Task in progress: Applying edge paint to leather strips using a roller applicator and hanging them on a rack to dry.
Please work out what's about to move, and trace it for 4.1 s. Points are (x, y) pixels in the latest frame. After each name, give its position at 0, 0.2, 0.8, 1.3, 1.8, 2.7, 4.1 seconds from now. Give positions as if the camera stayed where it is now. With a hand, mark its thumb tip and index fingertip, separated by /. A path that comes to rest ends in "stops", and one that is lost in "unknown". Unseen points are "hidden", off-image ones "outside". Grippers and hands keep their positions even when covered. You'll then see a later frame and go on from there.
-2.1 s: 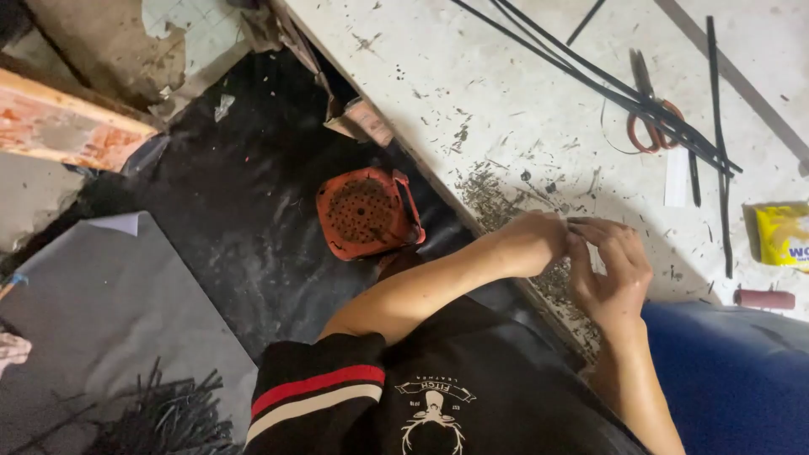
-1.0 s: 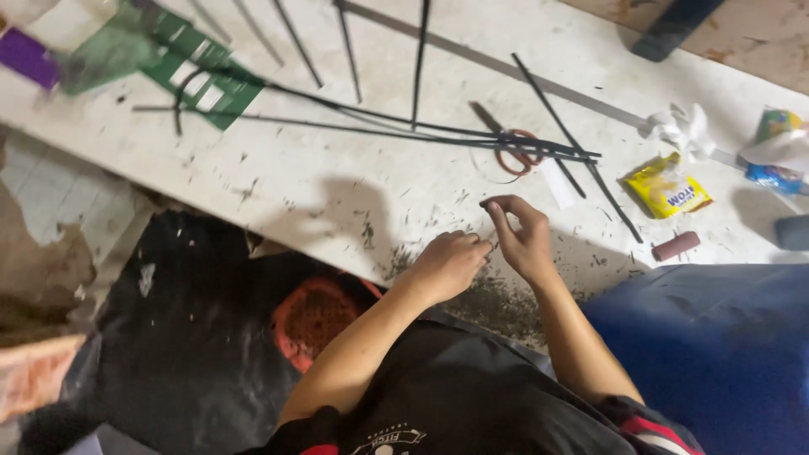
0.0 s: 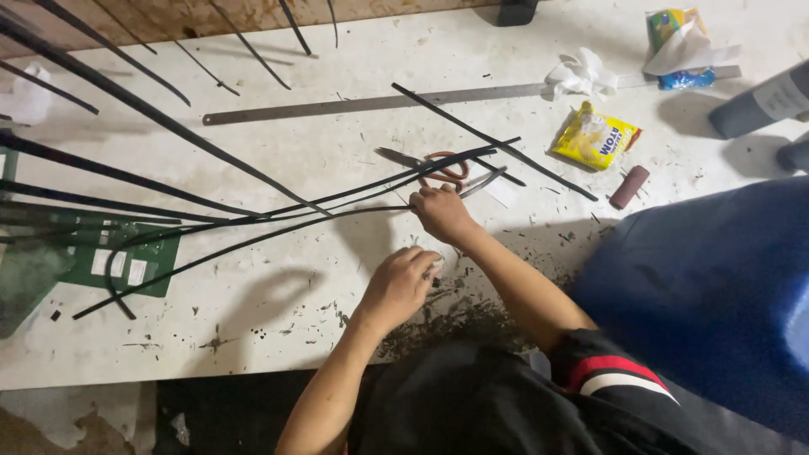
black leather strip: (286, 230) (306, 233) (425, 307) (556, 366) (660, 396) outside outside
left hand: (437, 269)/(439, 261) (425, 242)/(423, 225) (579, 343)/(581, 333) (693, 420)/(705, 412) outside outside outside
right hand: (415, 210)/(414, 206) (424, 237)/(423, 234) (601, 359)/(601, 343) outside outside outside outside

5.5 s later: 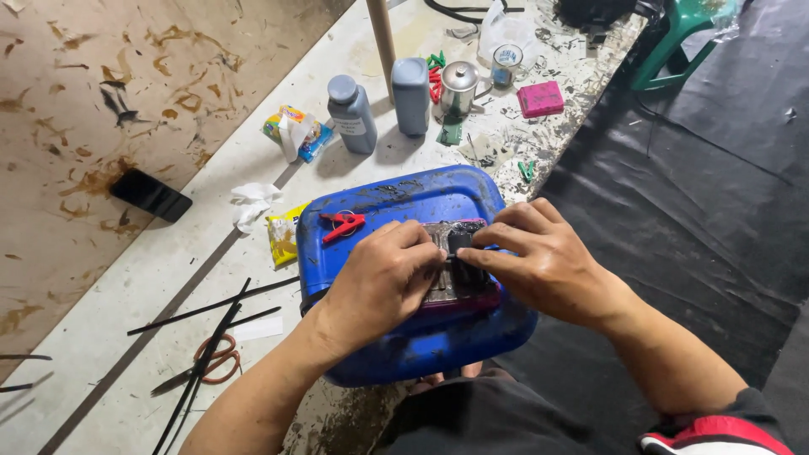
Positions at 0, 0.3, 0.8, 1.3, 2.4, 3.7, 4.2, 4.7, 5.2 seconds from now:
black leather strip: (450, 257) (466, 252) (466, 252) (468, 254) (458, 254) (462, 258) stops
right hand: (481, 254)/(469, 259) (513, 248)/(504, 253) (509, 250)/(497, 254) (513, 252)/(504, 257) (481, 254)/(477, 260) (483, 258)/(490, 256) (474, 259)/(475, 253) (480, 263)/(484, 255) (471, 263)/(478, 258)

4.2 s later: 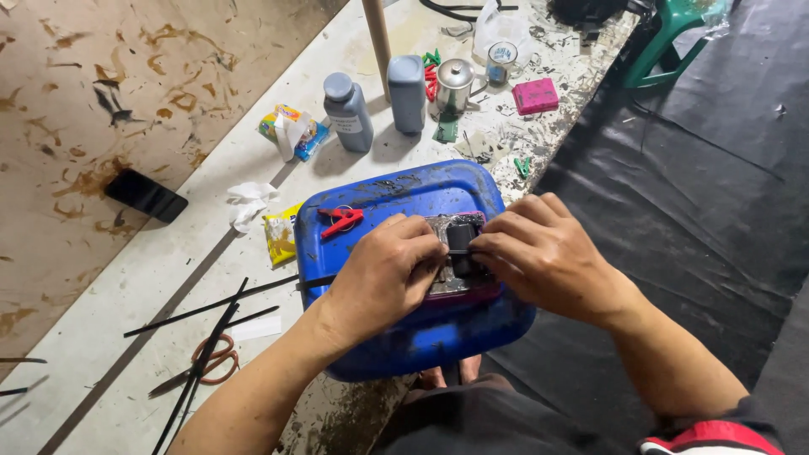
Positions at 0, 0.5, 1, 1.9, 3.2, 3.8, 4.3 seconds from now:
black leather strip: (459, 253) (463, 254) (459, 254) (462, 253) (475, 250) (465, 251) (463, 250)
right hand: (474, 252)/(474, 246) (480, 256)/(484, 247) (471, 256)/(477, 251) (476, 254)/(481, 249) (511, 251)/(517, 251) (479, 251)/(488, 248) (475, 249)/(484, 248)

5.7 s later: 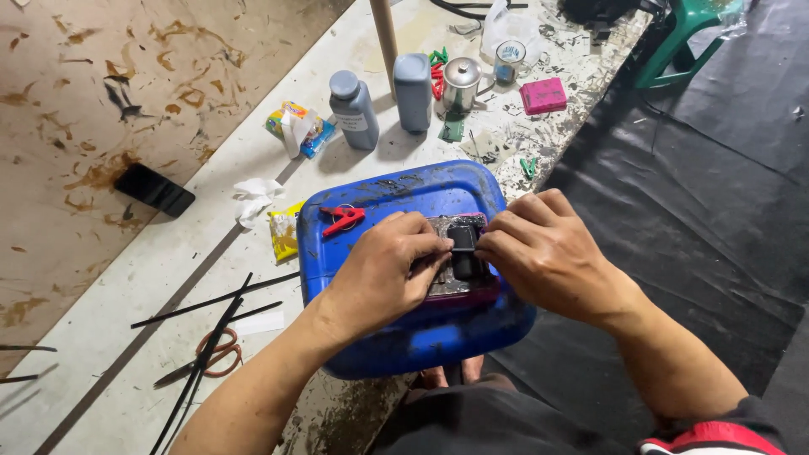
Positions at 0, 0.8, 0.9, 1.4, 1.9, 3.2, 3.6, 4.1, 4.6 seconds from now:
black leather strip: (464, 249) (473, 249) (476, 249) (499, 248) (520, 247) outside outside outside outside
left hand: (444, 258)/(444, 261) (432, 256)/(440, 258) (432, 255)/(441, 261) (454, 262)/(455, 263) (477, 251)/(463, 256) outside/(806, 284) outside outside outside
right hand: (476, 245)/(489, 249) (507, 235)/(515, 250) (510, 236)/(518, 251) (526, 237)/(539, 249) (555, 234)/(564, 251) outside outside outside outside

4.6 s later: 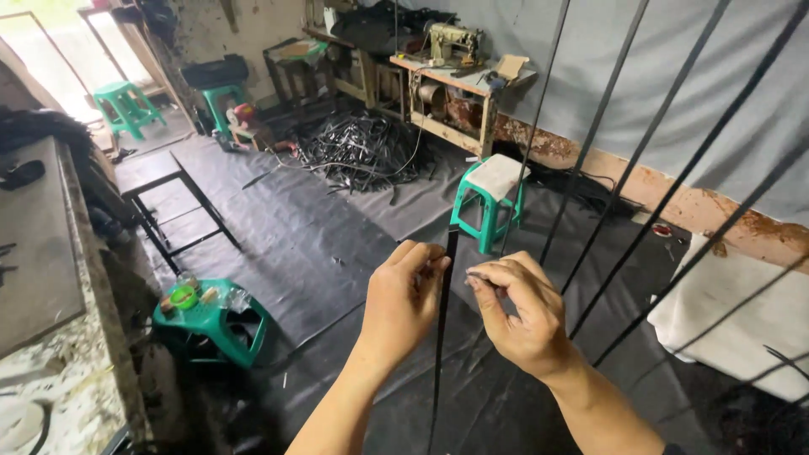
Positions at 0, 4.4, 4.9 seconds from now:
black leather strip: (441, 335) hidden outside
left hand: (443, 263)/(444, 267) outside outside

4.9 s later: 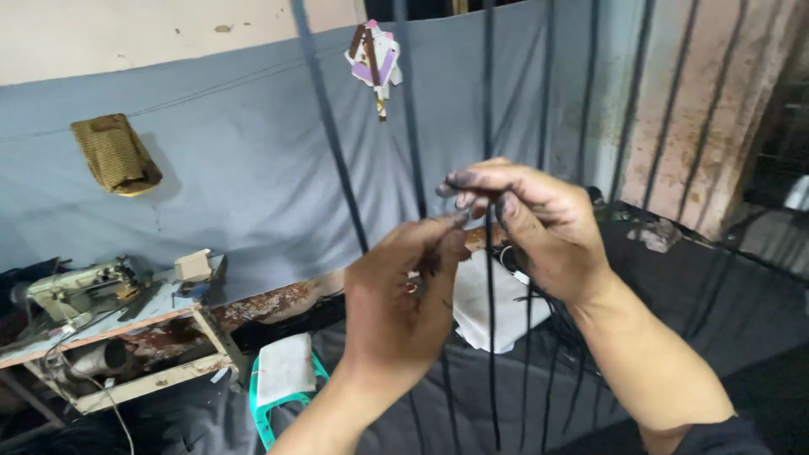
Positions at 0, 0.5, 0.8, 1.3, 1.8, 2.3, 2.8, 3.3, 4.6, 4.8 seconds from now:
left hand: (458, 242)/(465, 226) outside outside outside outside outside unknown
right hand: (503, 204)/(466, 184) outside outside outside outside unknown

